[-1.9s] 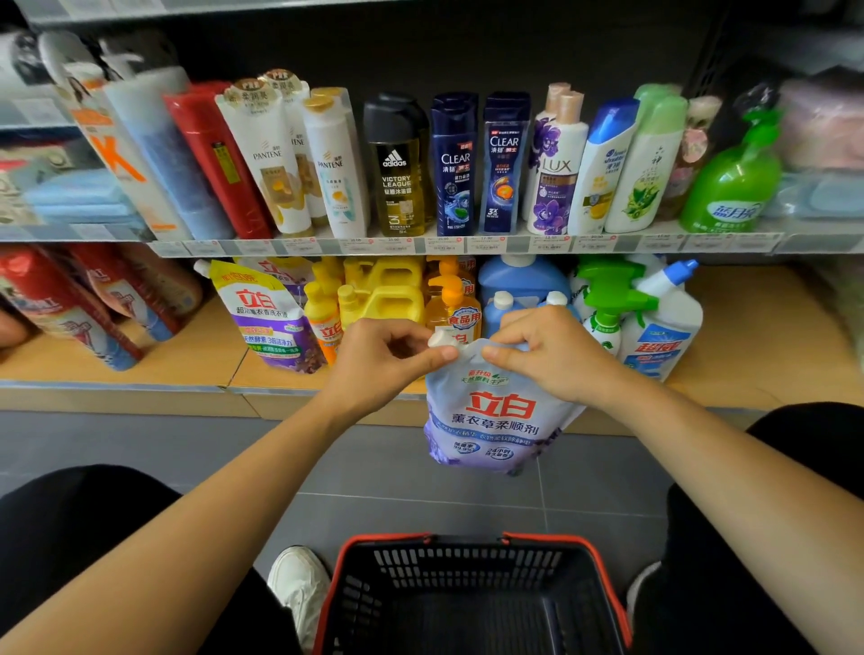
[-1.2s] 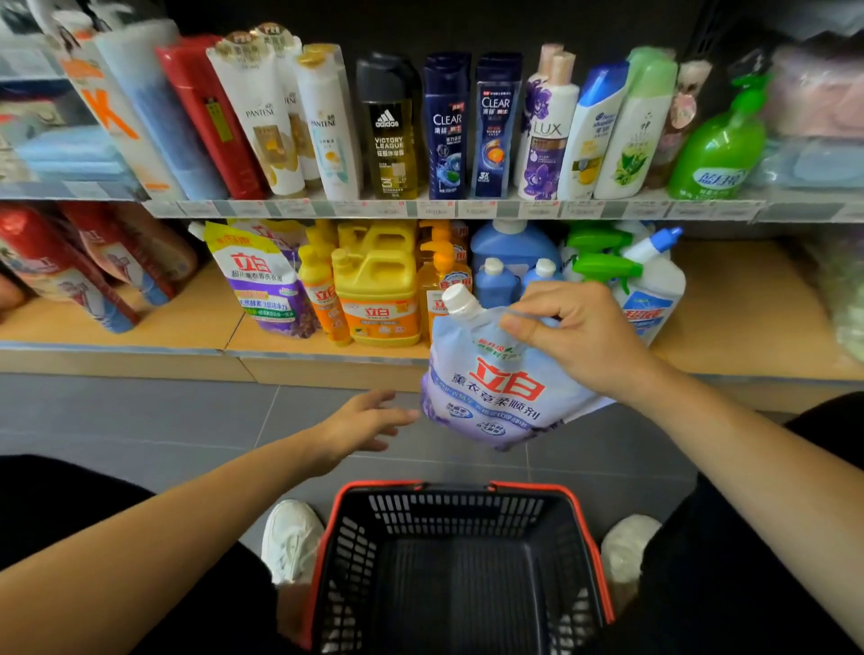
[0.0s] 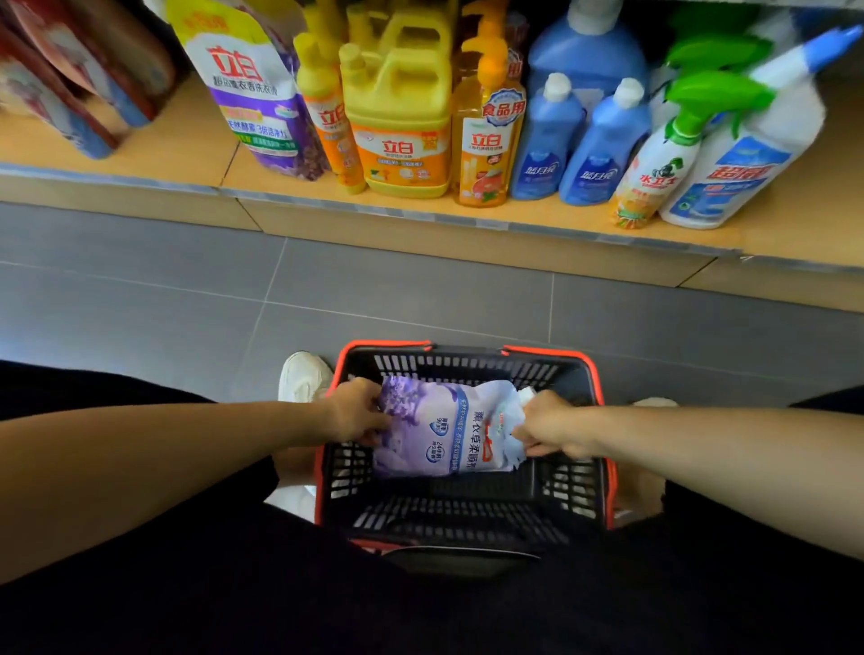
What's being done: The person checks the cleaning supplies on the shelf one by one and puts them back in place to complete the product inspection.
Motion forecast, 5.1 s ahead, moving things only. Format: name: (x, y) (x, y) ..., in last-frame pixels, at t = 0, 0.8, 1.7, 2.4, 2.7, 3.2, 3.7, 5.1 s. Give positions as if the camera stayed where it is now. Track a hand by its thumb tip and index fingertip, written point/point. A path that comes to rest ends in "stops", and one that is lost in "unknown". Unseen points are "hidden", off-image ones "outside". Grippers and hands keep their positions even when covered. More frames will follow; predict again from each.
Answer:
pale lavender fabric softener pouch: (450, 428) (462, 403) stops
yellow and purple detergent pouch: (248, 89) (248, 89) (250, 87) (215, 87) (144, 87) (265, 75) (505, 148) (546, 124)
left hand: (382, 421)/(373, 418) (369, 291)/(367, 302) (225, 65)/(215, 72) (186, 56)/(180, 67) (133, 19)/(110, 41) (273, 22)/(267, 10) (455, 48)/(463, 18) (495, 34)/(508, 0)
right hand: (528, 431)/(518, 424) (457, 351)/(456, 336) (318, 108)/(302, 23) (316, 112)/(300, 16) (267, 66)/outside outside (492, 33)/(492, 68) (542, 11)/(546, 42)

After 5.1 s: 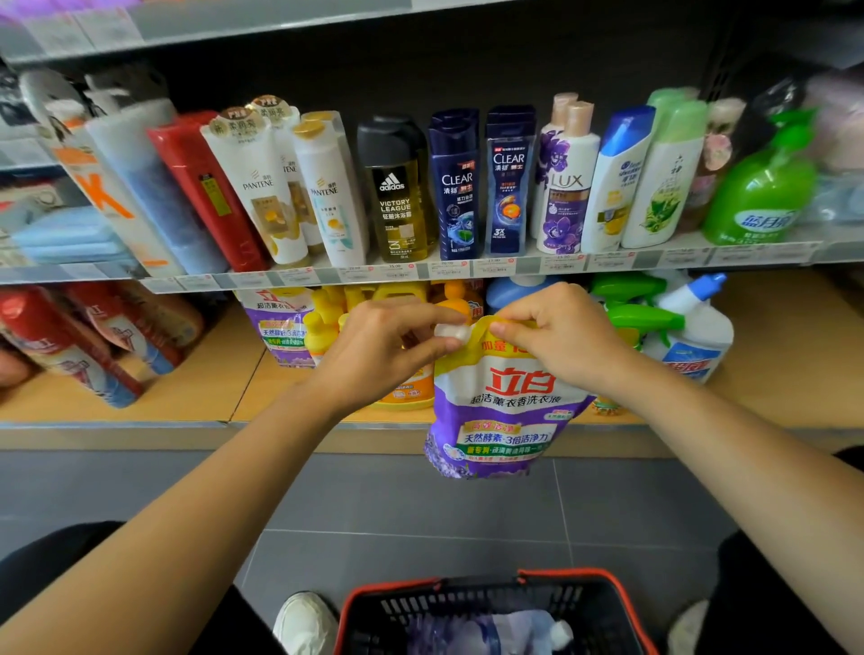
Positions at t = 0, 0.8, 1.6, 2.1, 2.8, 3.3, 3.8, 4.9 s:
yellow and purple detergent pouch: (506, 401) (522, 366) (510, 347) (453, 441) (530, 370) (540, 380) (522, 401) (532, 371)
left hand: (454, 338)/(460, 314) (434, 369)/(415, 333) (410, 347)/(401, 364) (456, 366)/(456, 358) (473, 424)/(485, 367) (461, 402)/(449, 336) (480, 415)/(460, 419) (460, 392)/(447, 379)
right hand: (486, 318)/(493, 349) (526, 282)/(514, 281) (597, 300)/(601, 318) (495, 384)/(488, 362) (558, 300)/(546, 302) (562, 298)/(550, 298) (542, 318)/(527, 318) (578, 274)/(572, 270)

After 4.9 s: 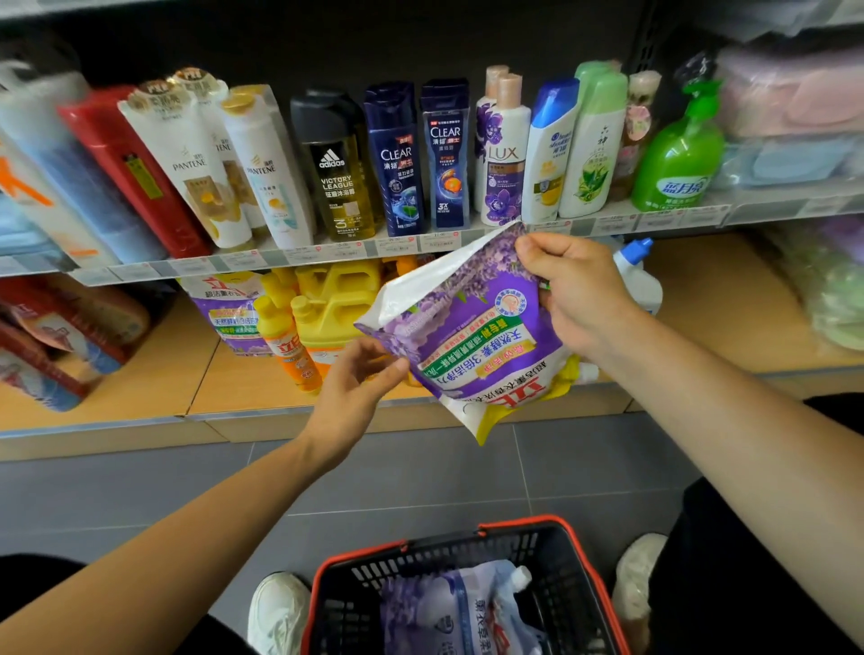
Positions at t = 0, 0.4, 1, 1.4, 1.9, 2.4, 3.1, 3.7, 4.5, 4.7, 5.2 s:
yellow and purple detergent pouch: (475, 338) (453, 355) (436, 411) (474, 333) (471, 334) (393, 433) (385, 411) (262, 458) (249, 461) stops
left hand: (410, 362)/(398, 352) (401, 343)/(392, 352) (423, 357)/(417, 360) (410, 389)/(410, 367) (371, 305)/(371, 318) (425, 355)/(420, 364) (297, 408)/(301, 379) (206, 454)/(200, 445) (225, 347)/(212, 347) (228, 324)/(198, 315) (213, 329)/(196, 326)
right hand: (512, 243)/(506, 240) (532, 279)/(522, 279) (431, 323)/(430, 330) (508, 238)/(507, 258) (565, 250)/(562, 271) (433, 380)/(431, 355) (384, 362)/(417, 378) (307, 432)/(322, 437) (273, 341)/(249, 301) stops

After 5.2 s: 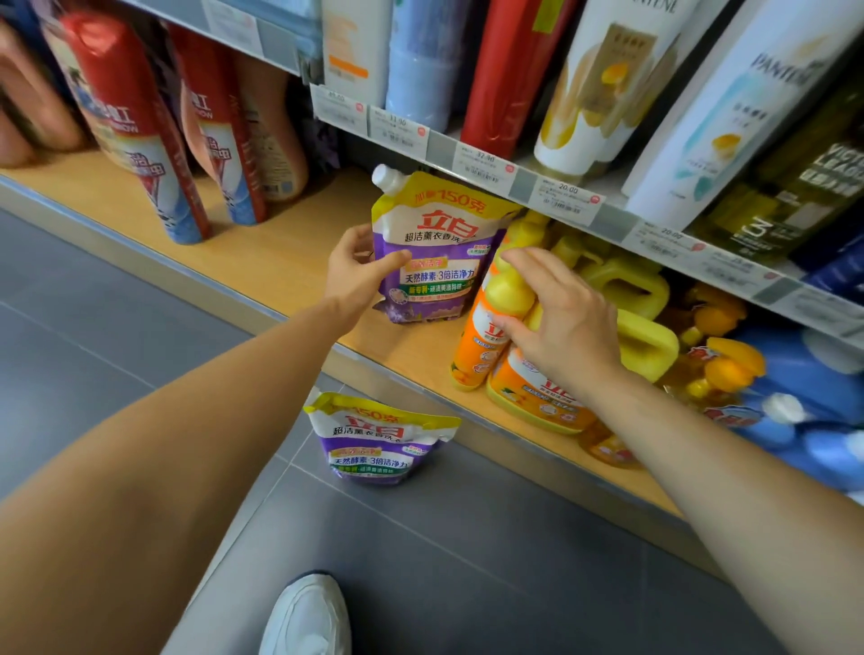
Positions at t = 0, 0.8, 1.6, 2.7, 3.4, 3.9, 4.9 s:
yellow and purple detergent pouch: (435, 251) (358, 290) (684, 652) outside outside outside outside
left hand: (407, 253)/(384, 235) (352, 219)/(345, 228) (669, 440)/(646, 540) outside (854, 573)/(845, 517) (676, 529)/(663, 546) outside
right hand: (493, 318)/(508, 251) (492, 332)/(503, 245) (837, 394)/(794, 391) outside outside outside outside

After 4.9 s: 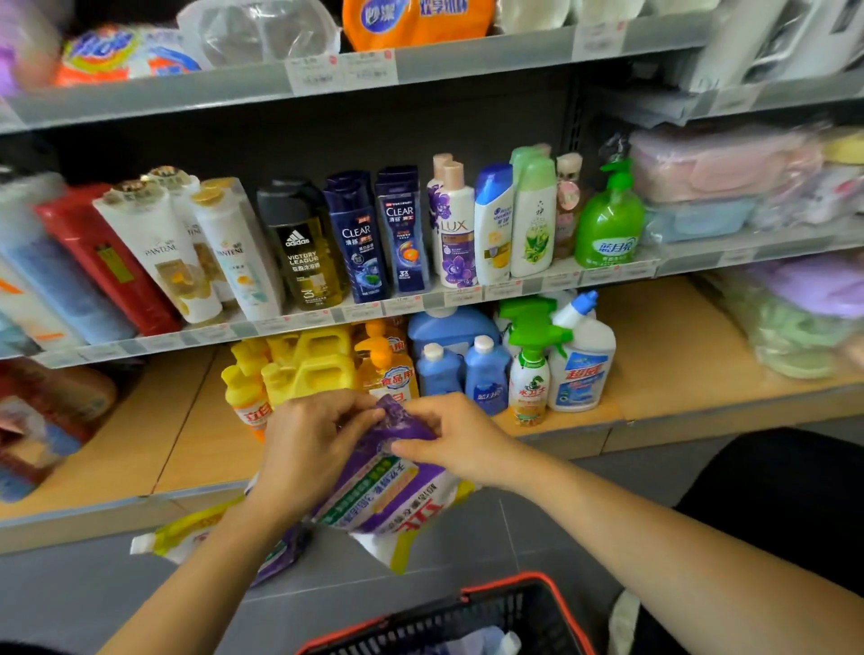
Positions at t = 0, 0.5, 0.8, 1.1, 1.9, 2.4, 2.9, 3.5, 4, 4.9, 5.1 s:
yellow and purple detergent pouch: (209, 537) (209, 537) (209, 537) (209, 537) (209, 537) (209, 537) (209, 537) (209, 537) (209, 537) (168, 534) (130, 525)
yellow and purple detergent pouch: (389, 486) (439, 439) (452, 402) (464, 396) (438, 438) (361, 399) (282, 456) (127, 527) (103, 451) (132, 427) (132, 427)
left hand: (376, 410)/(380, 407) (411, 413)/(412, 376) (399, 422)/(396, 384) (367, 398)/(371, 385) (352, 425)/(381, 432) (376, 509)/(377, 488) (200, 499)/(203, 508) (131, 437)/(123, 437) (0, 487)/outside (163, 517)/(166, 507) (120, 494)/(127, 483)
right hand: (394, 444)/(391, 431) (447, 356)/(452, 389) (479, 325)/(478, 357) (497, 308)/(484, 325) (459, 345)/(447, 361) (415, 310)/(399, 317) (372, 390)/(365, 387) (161, 481)/(157, 452) (100, 393)/(138, 398) (177, 477)/(193, 456) (207, 481)/(209, 477)

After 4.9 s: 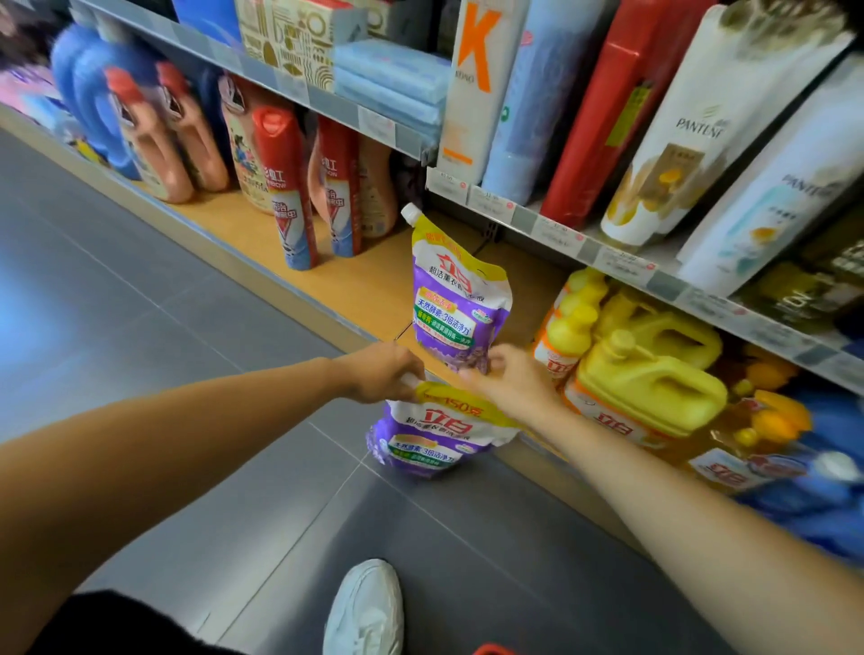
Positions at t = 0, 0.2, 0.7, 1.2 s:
yellow and purple detergent pouch: (435, 429) (418, 399) (446, 299) (467, 300)
left hand: (421, 396)/(419, 384) (416, 357)/(418, 346) (402, 289)/(356, 249) (480, 354)/(420, 296)
right hand: (458, 373)/(476, 361) (476, 396)/(475, 391) (478, 232)/(489, 256) (502, 255)/(509, 273)

